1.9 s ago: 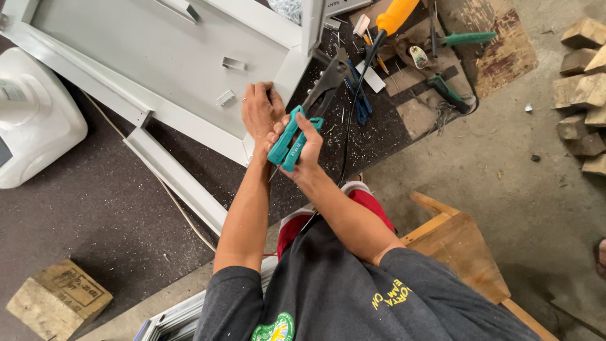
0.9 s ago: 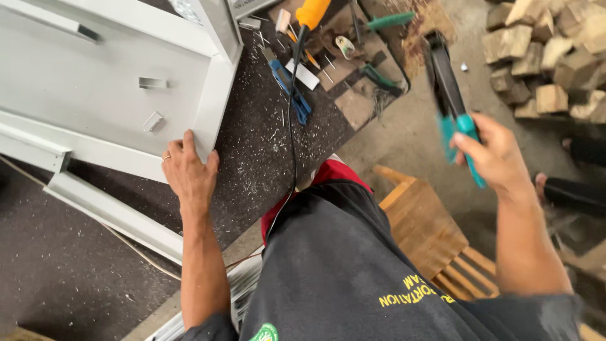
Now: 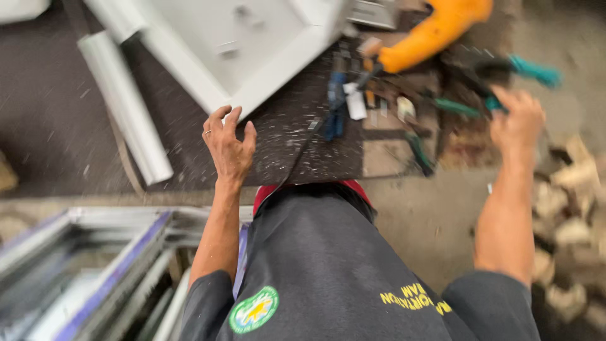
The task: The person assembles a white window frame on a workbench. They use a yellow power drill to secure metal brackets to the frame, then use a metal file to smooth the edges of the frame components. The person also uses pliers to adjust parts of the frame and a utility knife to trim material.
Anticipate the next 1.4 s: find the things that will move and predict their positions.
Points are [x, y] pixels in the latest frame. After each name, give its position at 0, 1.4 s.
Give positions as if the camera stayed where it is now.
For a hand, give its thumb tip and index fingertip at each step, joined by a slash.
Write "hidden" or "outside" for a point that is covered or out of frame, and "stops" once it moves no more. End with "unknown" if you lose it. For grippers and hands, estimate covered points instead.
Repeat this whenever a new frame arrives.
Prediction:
hand rivet gun with teal handles: [497, 76] [397, 93]
left hand: [247, 126]/[234, 108] [161, 129]/[132, 108]
right hand: [498, 118]/[496, 97] [279, 178]/[276, 172]

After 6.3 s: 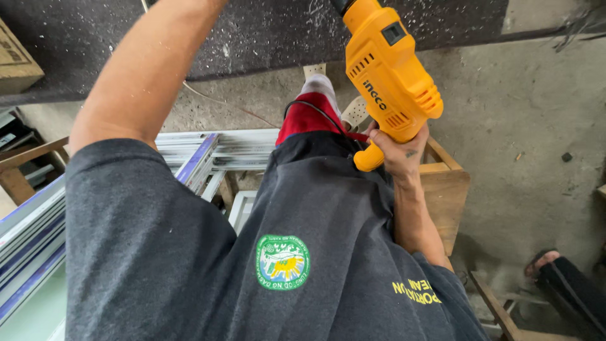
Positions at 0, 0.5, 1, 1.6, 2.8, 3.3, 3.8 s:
yellow power drill: [390, 74] [390, 75] [390, 79] [392, 78] [387, 82] [380, 82] [394, 85]
right hand: [374, 131]/[385, 105] [373, 128]/[383, 106] [372, 132]/[380, 112] [372, 130]/[380, 113] [367, 129]/[369, 115] [363, 127]/[369, 113] [371, 146]/[383, 120]

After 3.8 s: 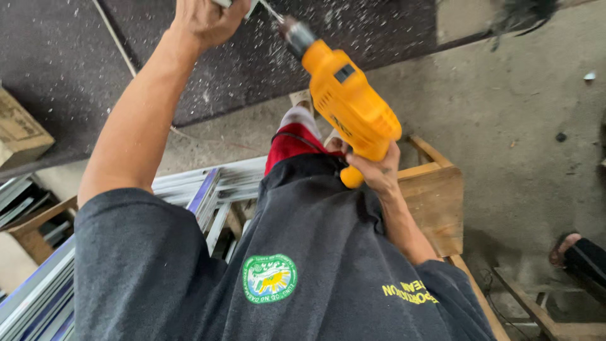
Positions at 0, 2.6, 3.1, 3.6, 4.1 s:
yellow power drill: [350, 99] outside hidden hidden hidden
white aluminium profile piece: [237, 5] [183, 26] outside outside outside
left hand: outside/[230, 2] [210, 13]/outside outside outside outside
right hand: [348, 156]/[354, 131] outside [243, 4]/outside outside [234, 0]/[237, 1]

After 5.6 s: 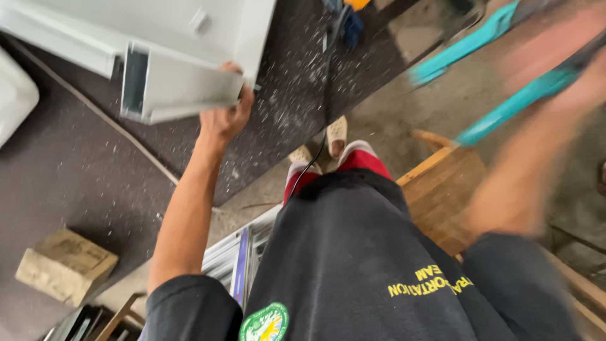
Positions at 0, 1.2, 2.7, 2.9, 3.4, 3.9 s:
hand rivet gun with teal handles: [540, 52] [270, 140] [270, 146] [288, 140] [275, 145] [267, 148]
white aluminium profile piece: [180, 85] [171, 60] [143, 80] [144, 81] [138, 86] [144, 82]
right hand: outside [272, 139]/[262, 149] [273, 178]/[257, 187] [296, 171]/[314, 195] [282, 169]/[249, 174] [247, 178]/[235, 178]

